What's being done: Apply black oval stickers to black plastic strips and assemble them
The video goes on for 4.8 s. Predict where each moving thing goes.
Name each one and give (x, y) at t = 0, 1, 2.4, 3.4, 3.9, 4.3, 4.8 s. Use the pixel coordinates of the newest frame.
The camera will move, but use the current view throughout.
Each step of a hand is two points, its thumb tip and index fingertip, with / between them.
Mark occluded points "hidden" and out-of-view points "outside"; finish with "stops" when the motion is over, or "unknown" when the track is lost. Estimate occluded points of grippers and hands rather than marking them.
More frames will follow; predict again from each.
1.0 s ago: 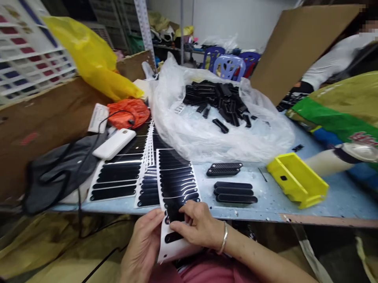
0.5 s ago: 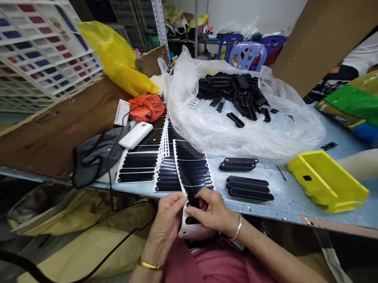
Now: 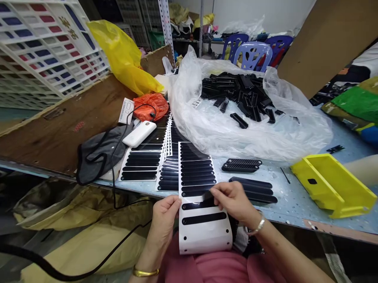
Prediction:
white backing sheet of black oval stickers: (200, 197) (194, 185) stops
black oval sticker: (198, 204) (253, 169) (245, 163) (237, 165) stops
left hand: (186, 199)/(186, 204) (237, 161)/(227, 166) (229, 164)/(231, 163) (228, 164)/(229, 162) stops
right hand: (210, 188)/(213, 201) (287, 176)/(275, 171) (258, 166)/(255, 165) (250, 168)/(249, 168) stops

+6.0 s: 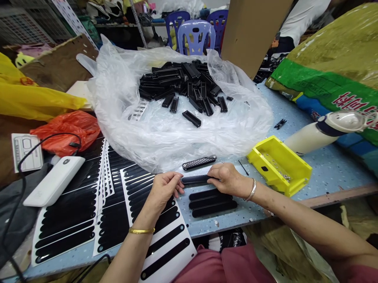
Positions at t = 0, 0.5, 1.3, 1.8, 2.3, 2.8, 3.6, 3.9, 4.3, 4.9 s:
left hand: (185, 173)/(185, 179) (188, 173)/(185, 179) (190, 177)/(188, 178) (196, 179)/(189, 179) (196, 176)/(189, 181) (191, 175)/(188, 182) stops
right hand: (209, 180)/(211, 182) (209, 180)/(210, 182) (209, 180)/(209, 180) (209, 181)/(210, 181) (208, 180)/(210, 181) (208, 179)/(208, 177) (207, 178)/(212, 181) (209, 180)/(208, 178) (211, 180)/(208, 177) (215, 178)/(211, 172)

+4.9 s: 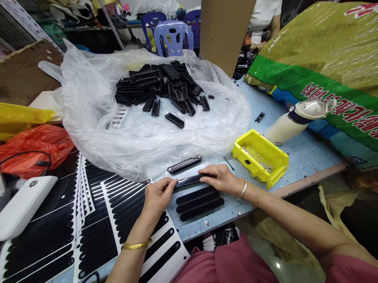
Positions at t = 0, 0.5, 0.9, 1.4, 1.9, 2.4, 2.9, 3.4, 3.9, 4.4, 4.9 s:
white backing sheet of black oval stickers: (141, 229) (141, 229) (141, 229) (141, 229) (141, 229) (141, 229) (146, 254) (148, 250) (141, 250) (145, 244) (144, 247)
black oval sticker: (188, 182) (189, 181) (192, 180) (195, 180) (193, 184) (198, 185) stops
black oval sticker: hidden hidden hidden hidden hidden (142, 259) (142, 259) (144, 267) (147, 263) (149, 254) (151, 254)
black perforated plastic strip: (188, 183) (189, 183) (192, 181) (195, 181) (193, 186) (199, 187) stops
left hand: (177, 180)/(176, 185) (177, 182)/(177, 188) (176, 182)/(176, 188) (194, 176)/(185, 181) (172, 187)/(176, 191) (110, 281)/outside outside outside outside (115, 279)/(124, 281) (121, 272)/(126, 276)
right hand: (201, 179)/(198, 173) (189, 180)/(202, 175) (207, 172)/(207, 177) (200, 173)/(207, 180) (210, 176)/(212, 183) (175, 261)/(172, 269) (154, 265)/(154, 269) (142, 277)/(141, 278) (124, 281)/(140, 270) (137, 260)/(140, 262) (135, 277)/(141, 264)

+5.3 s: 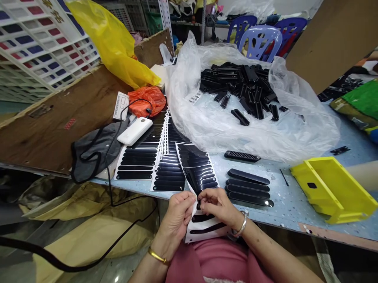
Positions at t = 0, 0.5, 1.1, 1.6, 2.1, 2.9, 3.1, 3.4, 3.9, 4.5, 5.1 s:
white backing sheet of black oval stickers: (200, 191) (200, 192) (191, 196) (192, 202) (188, 200) (183, 191) (183, 192) (178, 181) (176, 181) (176, 172) (176, 172)
black oval sticker: (204, 203) (204, 203) (192, 206) (192, 206) (192, 206) (185, 202) (183, 195) (139, 168) (146, 154) (208, 184) (245, 174)
left hand: (200, 195)/(196, 204) (201, 195)/(197, 204) (179, 201)/(176, 211) (185, 214)/(185, 208) (181, 222)/(174, 227) (196, 196)/(195, 205) (186, 188)/(186, 195) (128, 165)/(128, 166) (129, 157)/(128, 157) (191, 170)/(193, 174) (240, 168)/(243, 165)
right hand: (199, 206)/(197, 204) (199, 200)/(198, 206) (227, 213)/(223, 218) (227, 207)/(220, 208) (206, 210)/(207, 214) (197, 201)/(198, 208) (202, 192)/(201, 198) (198, 179)/(198, 184) (199, 178)/(196, 184) (227, 173)/(222, 182) (265, 184)/(257, 183)

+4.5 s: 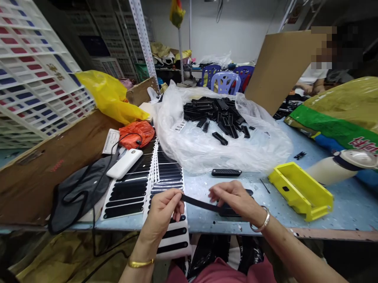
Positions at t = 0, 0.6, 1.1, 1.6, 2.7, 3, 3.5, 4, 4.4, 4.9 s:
black oval sticker: (200, 204) (230, 188) (228, 172) (226, 176) (227, 184) stops
black perforated plastic strip: (227, 173) (227, 173) (227, 168) (226, 178) (227, 185) stops
left hand: (182, 193)/(184, 196) (223, 183)/(225, 180) (217, 172)/(217, 166) (216, 178)/(217, 180) (215, 185)/(217, 182) (215, 184)/(217, 182) (216, 184)/(217, 181) (216, 182)/(217, 181) (219, 177)/(216, 181) (220, 177)/(217, 181)
right hand: (212, 189)/(210, 199) (245, 194)/(240, 194) (246, 172)/(243, 171) (234, 174)/(232, 173) (235, 181)/(232, 180) (234, 181)/(232, 180) (234, 181)/(232, 181) (233, 182)/(231, 182) (233, 183)/(231, 183) (234, 185)/(230, 181)

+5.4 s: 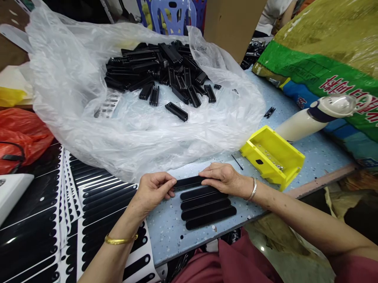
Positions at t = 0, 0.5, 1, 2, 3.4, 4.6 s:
thin black pick tool: (237, 162) (237, 162) (237, 162) (232, 162) (213, 172) (212, 173)
left hand: (180, 180)/(177, 185) (180, 180)/(177, 185) (178, 179)/(177, 180) (199, 181)/(203, 178) (203, 178)/(207, 177) (202, 178)/(207, 177)
right hand: (203, 183)/(196, 178) (205, 181)/(200, 175) (216, 179)/(216, 170) (233, 165)/(231, 168) (214, 169)/(213, 177) (215, 173)/(214, 176)

